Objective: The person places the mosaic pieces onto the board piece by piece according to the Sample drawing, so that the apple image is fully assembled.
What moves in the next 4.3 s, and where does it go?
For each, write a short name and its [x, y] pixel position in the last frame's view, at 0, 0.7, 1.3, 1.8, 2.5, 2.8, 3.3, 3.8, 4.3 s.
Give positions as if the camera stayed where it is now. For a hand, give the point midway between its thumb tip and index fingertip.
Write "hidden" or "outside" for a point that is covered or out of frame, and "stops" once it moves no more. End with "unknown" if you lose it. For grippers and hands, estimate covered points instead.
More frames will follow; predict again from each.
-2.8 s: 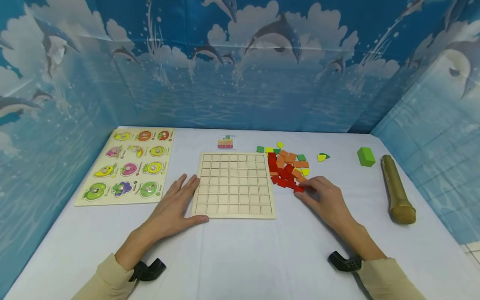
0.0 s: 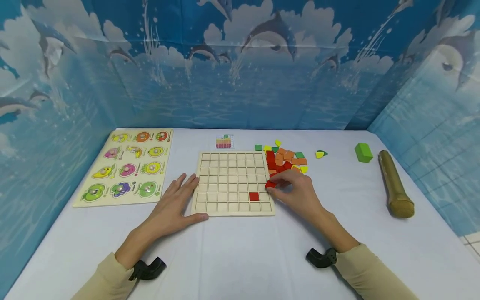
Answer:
red square tile: [270, 185] [244, 194] stops
red square tile: hidden [287, 173] [287, 173] [287, 173] [287, 173] [287, 173] [284, 175] [266, 184] [246, 203]
right hand: [277, 185] [249, 194] [250, 198] [263, 183] [291, 172] [289, 173] [288, 175] [270, 186] [251, 203]

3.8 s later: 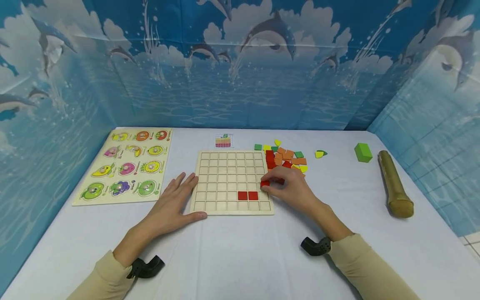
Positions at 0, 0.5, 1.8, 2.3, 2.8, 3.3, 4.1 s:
red square tile: [265, 183] [245, 202] [243, 205] stops
right hand: [270, 185] [250, 202] [283, 171] [295, 167] [292, 171] [290, 172] [289, 174]

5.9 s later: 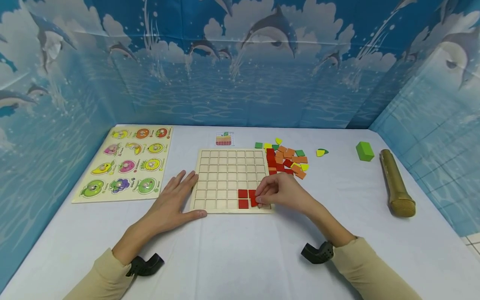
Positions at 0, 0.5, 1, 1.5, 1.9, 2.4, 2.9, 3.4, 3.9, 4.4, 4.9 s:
red square tile: [279, 180] [279, 180] [279, 180] [278, 181] [264, 180] [232, 191] stops
red square tile: [271, 158] [271, 158] [271, 158] [271, 158] [271, 158] [271, 158] [271, 158] [271, 158] [271, 158] [274, 166] [258, 172]
right hand: [263, 198] [260, 201] [283, 175] [281, 181] [267, 181] [237, 191] [235, 197] [250, 180] [278, 164] [279, 167] [263, 174]

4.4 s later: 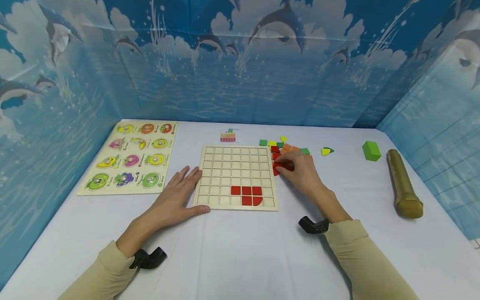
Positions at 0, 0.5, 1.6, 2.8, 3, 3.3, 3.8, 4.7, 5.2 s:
red square tile: [278, 164] [262, 170] [236, 201] stops
red square tile: [285, 165] [285, 165] [285, 165] [285, 165] [285, 165] [285, 165] [279, 162] [244, 181] [232, 186]
right hand: [284, 165] [268, 172] [241, 204] [283, 159] [283, 159] [284, 163] [285, 162] [251, 181] [239, 189]

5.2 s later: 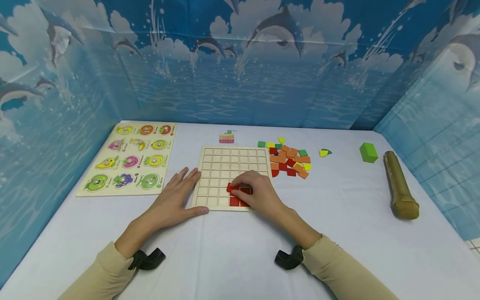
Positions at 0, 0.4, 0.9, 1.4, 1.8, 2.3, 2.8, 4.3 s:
red square tile: [291, 172] [291, 172] [291, 172] [291, 172] [291, 172] [289, 172] [279, 172] [224, 201]
right hand: [238, 190] [230, 193] [233, 192] [277, 171] [296, 172] [294, 172] [283, 173] [227, 205]

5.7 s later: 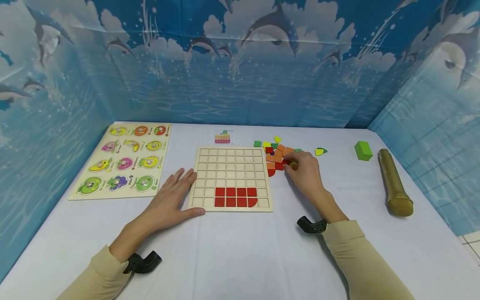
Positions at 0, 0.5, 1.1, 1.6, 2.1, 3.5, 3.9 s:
red square tile: [287, 162] [286, 164] [265, 167] [225, 182] [209, 191] stops
right hand: [292, 161] [292, 163] [271, 168] [230, 182] [216, 192] [278, 168] [286, 169]

